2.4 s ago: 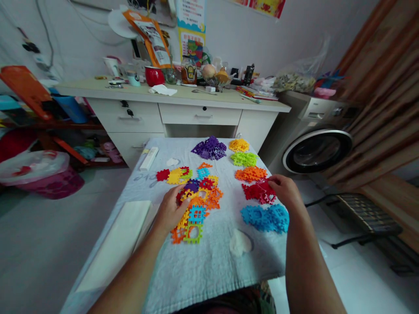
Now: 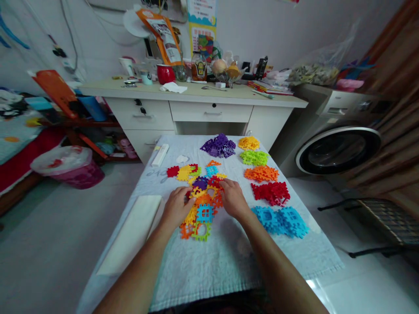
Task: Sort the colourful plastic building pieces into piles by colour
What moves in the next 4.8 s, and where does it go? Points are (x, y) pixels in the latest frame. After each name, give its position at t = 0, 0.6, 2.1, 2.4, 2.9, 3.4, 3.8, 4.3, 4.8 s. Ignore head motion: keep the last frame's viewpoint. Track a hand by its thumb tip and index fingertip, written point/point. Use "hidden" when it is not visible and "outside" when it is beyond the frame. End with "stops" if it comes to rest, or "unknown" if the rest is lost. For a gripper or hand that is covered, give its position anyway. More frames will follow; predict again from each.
yellow square frame piece: hidden hidden (219, 181) (219, 181) (219, 181) (219, 181) (229, 173) (249, 144) (250, 142)
left hand: (193, 198)/(194, 191) (190, 195)/(192, 187) (191, 197)/(191, 187) (188, 192)/(189, 185) (184, 190)/(184, 180) (187, 192)/(187, 182) (192, 193)/(191, 181) stops
right hand: (222, 191)/(217, 183) (217, 189)/(217, 181) (215, 197)/(213, 191) (209, 199)/(206, 190) (208, 199)/(209, 185) (217, 188)/(215, 187) (233, 172)/(231, 171) (253, 146)/(250, 146) unknown

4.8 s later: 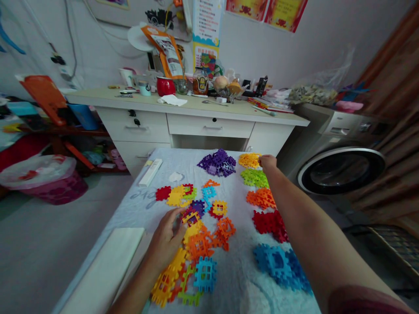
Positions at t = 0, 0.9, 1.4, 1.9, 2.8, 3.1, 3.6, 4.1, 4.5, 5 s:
blue square window piece: (205, 274) (205, 274) (205, 274) (205, 274) (205, 274) (205, 274) (205, 274) (205, 274) (205, 274) (211, 266)
red square building piece: (163, 193) (163, 193) (163, 193) (160, 194) (174, 206) stops
heap of mixed-colour building pieces: (195, 234) (195, 234) (195, 234) (191, 235) (195, 239) (191, 241) (199, 225) (196, 221) (200, 222) (206, 218)
left hand: (184, 223)/(185, 210) (184, 225)/(185, 211) (181, 223)/(181, 209) (174, 222)/(156, 202) (177, 217)/(172, 202) (161, 210)/(167, 203) (158, 210)/(167, 204) (172, 216)/(176, 206) (197, 243)/(191, 211) (210, 280)/(209, 226)

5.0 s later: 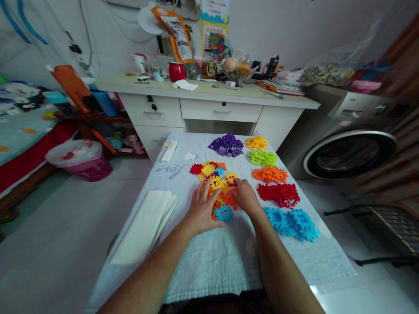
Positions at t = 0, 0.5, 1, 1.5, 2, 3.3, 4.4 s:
small orange building piece: hidden (233, 188) (234, 186) (278, 167) (281, 170) hidden hidden
orange triangular building piece: hidden hidden hidden (231, 200) (231, 200) (238, 194) (278, 172)
blue square window piece: (225, 213) (210, 194) (208, 191) (208, 196) (203, 193) stops
left hand: (223, 226)/(222, 190) (212, 201)/(211, 183) (209, 197)/(207, 179) (211, 200)/(208, 180) (206, 193)/(205, 179) (206, 195)/(203, 182) (202, 199)/(204, 183)
right hand: (236, 190)/(233, 180) (235, 192)/(234, 185) (239, 190)/(236, 186) (282, 167)/(283, 166) (282, 166)/(282, 165) (247, 191)/(244, 190) (284, 170)/(282, 169)

